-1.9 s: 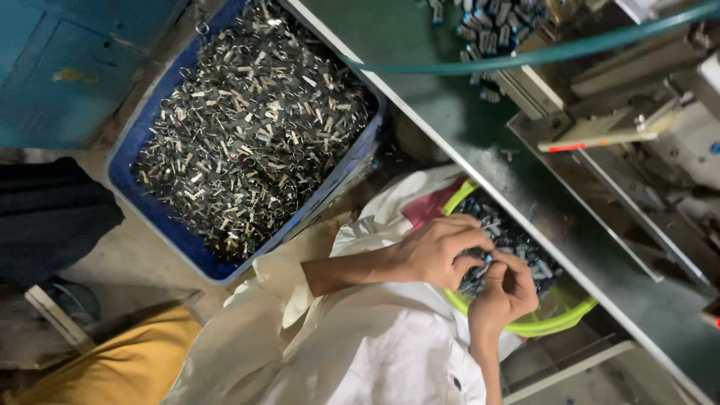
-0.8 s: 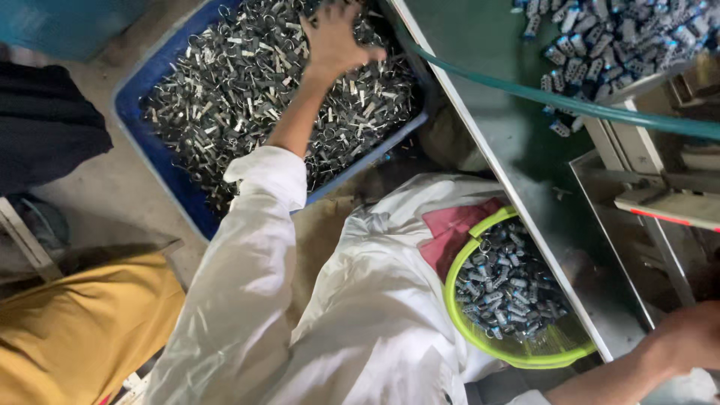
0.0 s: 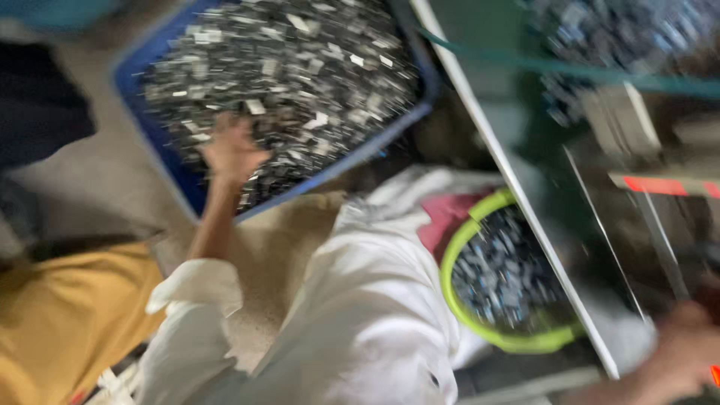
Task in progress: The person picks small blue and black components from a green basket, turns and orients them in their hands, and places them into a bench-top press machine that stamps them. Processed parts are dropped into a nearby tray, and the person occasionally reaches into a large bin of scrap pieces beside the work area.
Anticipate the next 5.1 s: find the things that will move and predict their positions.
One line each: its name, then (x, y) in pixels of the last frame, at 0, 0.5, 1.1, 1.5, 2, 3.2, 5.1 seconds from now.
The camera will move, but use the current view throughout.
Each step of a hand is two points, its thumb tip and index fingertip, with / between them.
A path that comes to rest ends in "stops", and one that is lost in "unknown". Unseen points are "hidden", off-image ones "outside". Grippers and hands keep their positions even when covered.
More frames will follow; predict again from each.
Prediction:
small blue-grey component: hidden hidden (493, 285) (508, 300) (510, 291) hidden hidden
left hand: (272, 153)/(248, 113) (385, 179)/(388, 163) (492, 283)/(499, 275) (498, 291)/(526, 298) (482, 262)/(494, 265) (495, 263)/(475, 267) (465, 292)/(471, 280)
right hand: (703, 308)/(702, 305) (494, 265)/(500, 249) (493, 292)/(501, 292) (489, 296)/(502, 306) (508, 290)/(520, 293) (513, 287)/(533, 274) (645, 289)/(645, 281)

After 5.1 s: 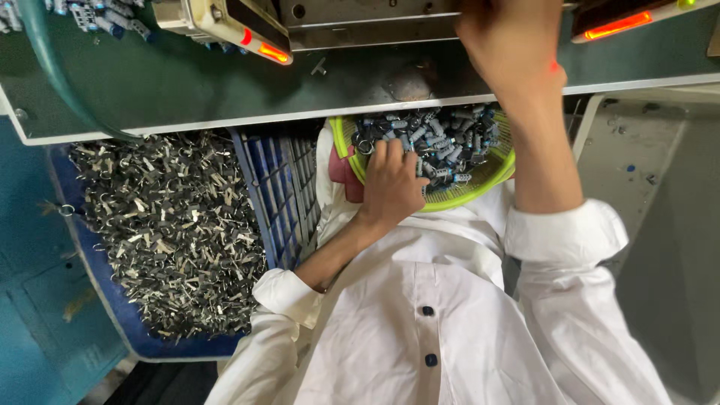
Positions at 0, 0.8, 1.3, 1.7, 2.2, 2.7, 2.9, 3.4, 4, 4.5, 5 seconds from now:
small blue-grey component: hidden (437, 171) (454, 154) (489, 40) hidden hidden hidden hidden hidden hidden hidden
small blue-grey component: hidden hidden hidden hidden hidden (409, 162) (415, 155) (447, 83) hidden hidden hidden
black-headed metal key: hidden (410, 175) (393, 205) (376, 162) hidden hidden hidden hidden hidden hidden hidden
left hand: (424, 180)/(414, 169) (428, 180)/(423, 167) (411, 201)/(406, 192) (374, 167)/(380, 159) (359, 171)/(369, 178) (399, 173)/(391, 153) (387, 175)/(391, 154) (198, 174)/(255, 164) (386, 141)/(407, 113) outside outside
right hand: (483, 7)/(470, 5) (452, 166)/(465, 159) (447, 160)/(463, 147) (491, 38)/(524, 26) (487, 5)/(464, 1) (419, 162)/(433, 149) (421, 160)/(441, 147) (443, 91)/(475, 79) outside (423, 138)/(426, 135) (427, 138)/(429, 131)

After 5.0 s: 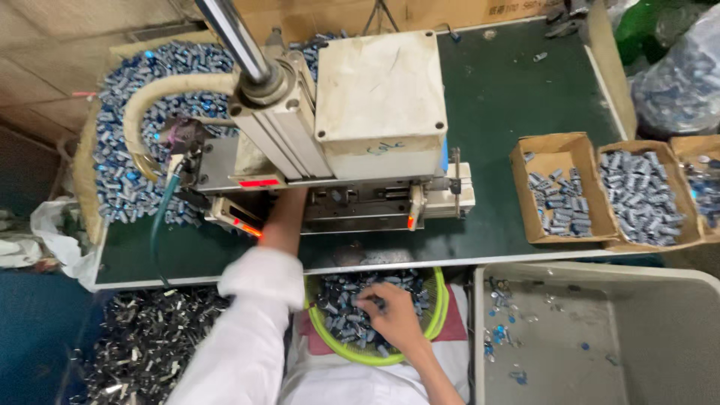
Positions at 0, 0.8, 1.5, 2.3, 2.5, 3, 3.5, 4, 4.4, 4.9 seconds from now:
left hand: (326, 135)/(317, 125) (299, 245)/(301, 231) (325, 274)/(325, 267) (371, 315)/(366, 312) (366, 324)/(364, 324) (356, 314)/(353, 308) (405, 287)/(401, 287) (350, 333)/(354, 324) (352, 320)/(353, 309) (360, 314)/(358, 317)
right hand: (361, 302)/(362, 297) (367, 326)/(365, 320) (388, 294)/(398, 283) (397, 318)/(408, 310) (395, 323)/(410, 312) (376, 207)/(368, 199) (361, 200)/(345, 198) (376, 316)/(361, 304) (381, 309)/(381, 308) (382, 323)/(392, 315)

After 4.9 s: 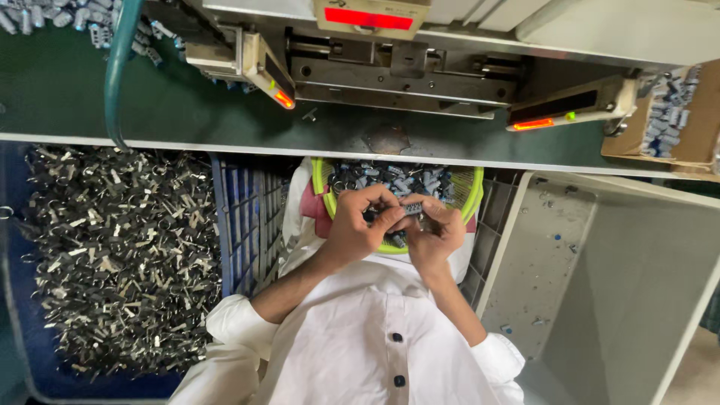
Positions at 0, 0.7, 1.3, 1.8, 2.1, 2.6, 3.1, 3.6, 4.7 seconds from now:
small blue-grey component: hidden hidden hidden (438, 202) (390, 202) (402, 195) (413, 197) hidden hidden
black-headed metal key: hidden hidden hidden hidden hidden (379, 209) (324, 235) hidden hidden
left hand: (404, 211)/(398, 212) (359, 217)/(362, 211) (374, 201)/(371, 183) (396, 202)/(387, 148) (386, 210)/(386, 179) (384, 217)/(385, 200) (341, 248)/(343, 230) (372, 207)/(374, 200) (380, 203)/(379, 184)
right hand: (411, 215)/(429, 210) (410, 196)/(425, 188) (428, 61)/(415, 55) (418, 183)/(418, 181) (390, 206)/(386, 193) (402, 198)/(413, 187) (410, 197)/(424, 195) (429, 52)/(427, 52) (399, 202)/(384, 185)

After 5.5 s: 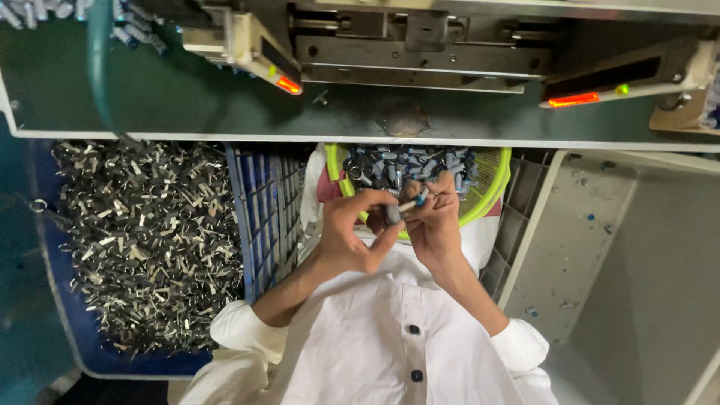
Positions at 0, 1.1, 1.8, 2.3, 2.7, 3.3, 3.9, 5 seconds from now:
small blue-grey component: hidden hidden (412, 175) (482, 90) (443, 22) hidden hidden hidden
left hand: (401, 224)/(394, 204) (364, 185)/(355, 149) (301, 236)/(295, 211) (376, 204)/(373, 187) (385, 185)/(406, 168) (391, 184)/(393, 180) (389, 197)/(399, 191) (339, 183)/(346, 188)
right hand: (411, 198)/(431, 189) (437, 68)/(434, 53) (406, 181)/(424, 160) (480, 88)/(513, 78) (462, 18)/(455, 21) (437, 100)/(442, 83) (421, 192)/(434, 183) (457, 29)/(451, 23)

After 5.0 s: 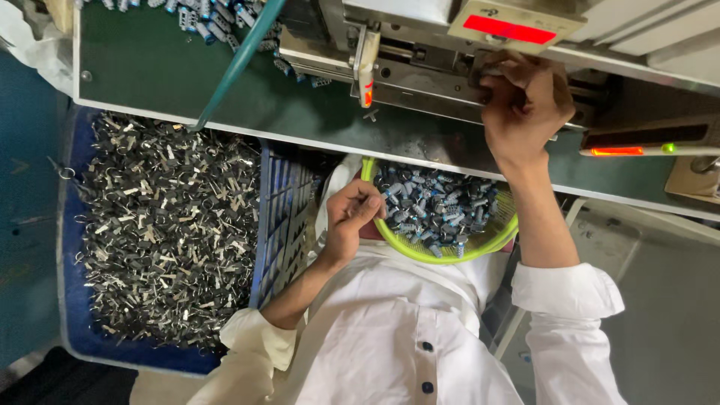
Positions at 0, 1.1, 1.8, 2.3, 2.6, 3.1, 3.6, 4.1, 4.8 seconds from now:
small blue-grey component: hidden hidden hidden (401, 220) (421, 217) (445, 208) hidden hidden hidden
black-headed metal key: hidden hidden hidden hidden (403, 218) (392, 247) (376, 196) hidden hidden
left hand: (375, 199)/(379, 205) (407, 219)/(420, 214) (402, 229)/(399, 213) (397, 223)/(405, 211) (408, 219)/(411, 208) (409, 247)/(408, 239) (378, 201)/(385, 198) (366, 203)/(377, 216) (377, 230)/(382, 225)
right hand: (511, 78)/(509, 73) (429, 213)/(446, 208) (520, 64)/(515, 64) (452, 193)/(446, 201) (434, 216)/(433, 208) (442, 214)/(453, 206) (520, 98)/(530, 87) (417, 196)/(420, 174) (443, 207)/(450, 206)

